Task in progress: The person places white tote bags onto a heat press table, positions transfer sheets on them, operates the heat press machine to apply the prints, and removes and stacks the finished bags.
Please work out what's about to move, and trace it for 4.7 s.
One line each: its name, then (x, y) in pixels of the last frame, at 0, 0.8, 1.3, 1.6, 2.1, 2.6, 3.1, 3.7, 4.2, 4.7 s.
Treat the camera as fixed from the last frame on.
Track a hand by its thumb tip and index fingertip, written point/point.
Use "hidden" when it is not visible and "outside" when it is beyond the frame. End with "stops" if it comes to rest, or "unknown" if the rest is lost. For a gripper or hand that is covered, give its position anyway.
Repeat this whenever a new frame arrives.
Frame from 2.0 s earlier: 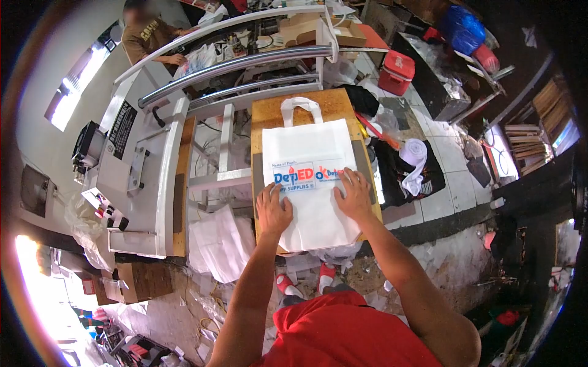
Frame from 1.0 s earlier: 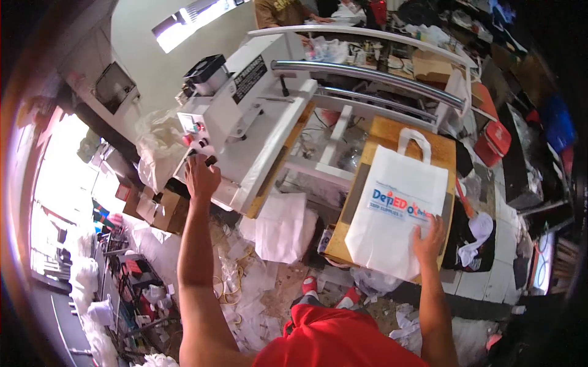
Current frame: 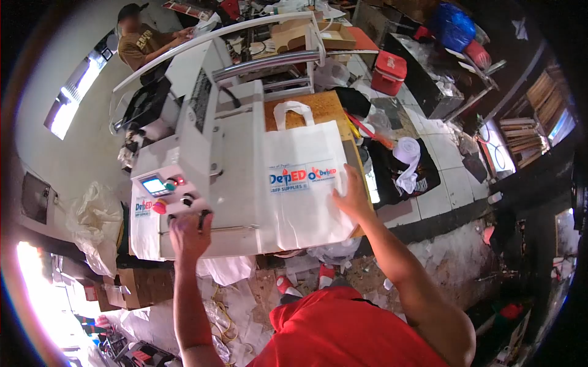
white tote bag: (228, 268) (228, 268) (228, 268) (216, 249) (207, 233) (166, 285) (166, 350) (101, 209) (126, 217) (134, 214)
sliding heat press head: (204, 165) (293, 154) (298, 138) (332, 132) (326, 152) (316, 146) stops
left hand: (210, 214)/(201, 220) (278, 268)/(280, 260) (220, 278)/(219, 277) (215, 282)/(213, 284) (211, 276)/(206, 276) (192, 283)/(184, 277) (162, 318)/(160, 307) (108, 213)/(107, 203) (132, 227)/(131, 216) (146, 220)/(140, 205)
right hand: (337, 188)/(349, 163) (285, 231)/(289, 212) (302, 203)/(312, 203) (376, 202)/(393, 190) (356, 201)/(373, 186) (273, 276)/(289, 267) (214, 324)/(228, 306) (129, 197)/(126, 186) (162, 215)/(161, 206) (148, 195)/(146, 189)

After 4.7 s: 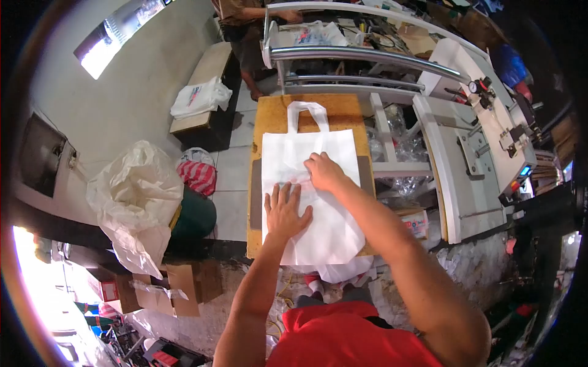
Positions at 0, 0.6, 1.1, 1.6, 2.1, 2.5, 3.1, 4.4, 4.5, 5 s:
DepED logo transfer sheet: (415, 225) (415, 225) (415, 225) (415, 225) (415, 225) (415, 225) (411, 226) (308, 188) stops
left hand: (309, 207)/(297, 183) (307, 207)/(295, 182) (307, 207)/(295, 181) (309, 207)/(298, 181) (230, 251)/(220, 243) (274, 324)/(272, 321) (321, 313)/(318, 309) (276, 204)/(270, 189) stops
right hand: (313, 171)/(307, 161) (305, 128)/(306, 123) (298, 134)/(300, 133) (324, 185)/(318, 169) (397, 228)/(403, 224) (412, 237)/(411, 233) (399, 221)/(397, 215) (341, 204)/(342, 194) stops

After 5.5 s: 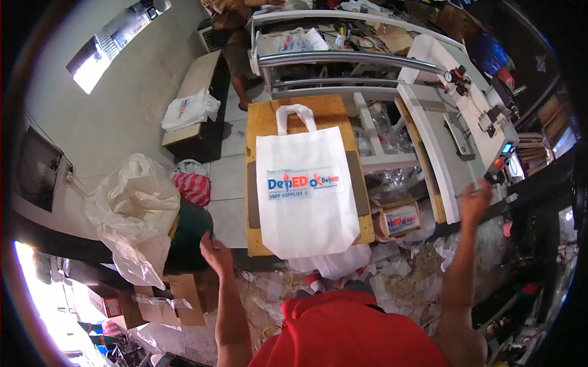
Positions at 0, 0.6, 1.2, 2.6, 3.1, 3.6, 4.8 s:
white tote bag: hidden hidden hidden (466, 176) (466, 176) (466, 176) (455, 284)
sliding heat press head: (465, 138) (466, 135) (469, 134) (404, 147) (338, 151) (307, 164) (307, 164)
DepED logo transfer sheet: hidden hidden hidden (461, 167) (461, 167) (461, 167) (453, 273)
left hand: (217, 239)/(210, 231) (255, 213)/(250, 201) (270, 199)/(264, 188) (245, 204)/(244, 196) (229, 270)/(228, 267) (285, 318)/(284, 318) (431, 310)/(422, 302)
right hand: (468, 183)/(476, 177) (484, 178)/(491, 168) (483, 177)/(489, 169) (416, 196)/(426, 199) (345, 217)/(350, 208) (458, 199)/(462, 191) (464, 292)/(459, 295)

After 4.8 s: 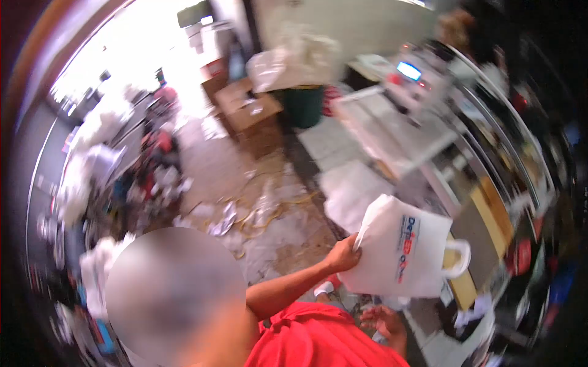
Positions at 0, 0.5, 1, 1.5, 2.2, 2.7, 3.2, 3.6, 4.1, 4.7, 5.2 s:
white tote bag: (400, 248) (132, 280) (88, 301) (99, 288) hidden hidden hidden hidden hidden hidden hidden
white tote bag: (351, 191) (351, 191) (351, 191) (351, 191) (351, 191) (356, 200) (354, 208) (343, 239) (399, 263) (482, 246) (483, 247)
DepED logo transfer sheet: (406, 248) (134, 272) (88, 303) (97, 288) hidden hidden hidden hidden hidden hidden hidden
left hand: (360, 249)/(364, 234) (116, 277)/(121, 270) (77, 314)/(71, 316) (107, 314)/(110, 315) (233, 281)/(229, 280) (235, 349)/(231, 352) (265, 273)/(265, 277) (316, 214)/(310, 190) (373, 224)/(373, 219) (462, 230)/(466, 224) (461, 228)/(465, 222)
right hand: (381, 305)/(373, 307) (311, 305)/(316, 304) (327, 300)/(331, 300) (317, 301)/(321, 302) (363, 258)/(367, 263) (364, 217)/(372, 222) (365, 226)/(365, 225) (379, 260)/(403, 250) (430, 283)/(434, 274) (483, 276)/(486, 271) (478, 280)/(484, 276)

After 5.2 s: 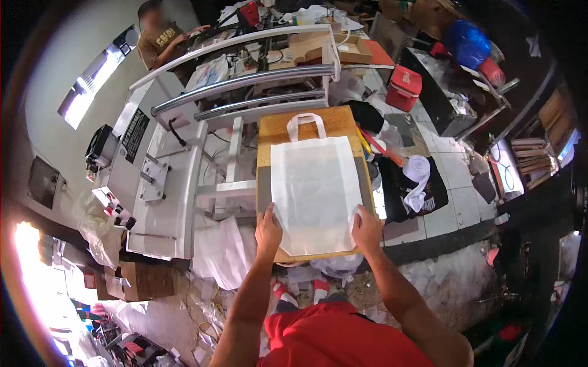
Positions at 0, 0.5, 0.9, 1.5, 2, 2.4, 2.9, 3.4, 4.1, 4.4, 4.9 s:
left hand: (273, 214)/(272, 202) (294, 226)/(287, 208) (314, 238)/(310, 218) (312, 245)/(304, 224) (283, 220)/(269, 219) (278, 214)/(269, 221) (287, 206)/(278, 193) (297, 210)/(291, 180) (278, 225)/(288, 179) (283, 215)/(271, 201) (284, 203)/(265, 202)
right hand: (356, 214)/(359, 203) (314, 153)/(314, 145) (308, 144)/(306, 140) (305, 141)/(305, 137) (298, 184)/(303, 161) (306, 210)/(309, 181) (307, 212)/(307, 180) (317, 211)/(312, 179) (348, 220)/(344, 179) (347, 221)/(338, 178) (347, 221)/(336, 178)

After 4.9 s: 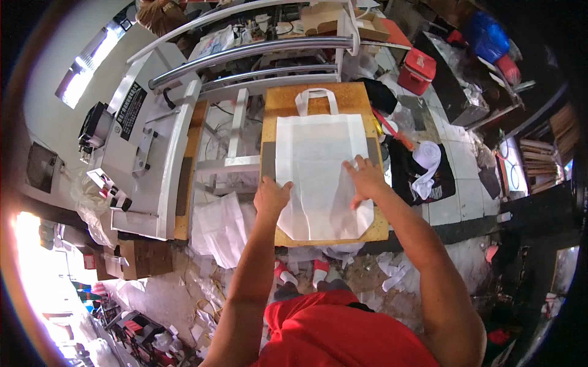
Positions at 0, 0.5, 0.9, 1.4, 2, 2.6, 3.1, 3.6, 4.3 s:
left hand: (290, 183)/(269, 181) (289, 179)/(271, 170) (298, 186)/(297, 162) (303, 195)/(302, 159) (289, 205)/(292, 157) (279, 206)/(294, 158) (232, 226)/(230, 221) (244, 335)/(241, 331) (253, 275)/(252, 270)
right hand: (356, 206)/(347, 159) (358, 204)/(348, 158) (356, 205)/(347, 159) (347, 183)/(337, 159) (357, 190)/(346, 158) (339, 199)/(333, 179) (288, 237)/(288, 228) (284, 222)/(282, 211) (283, 219)/(283, 214)

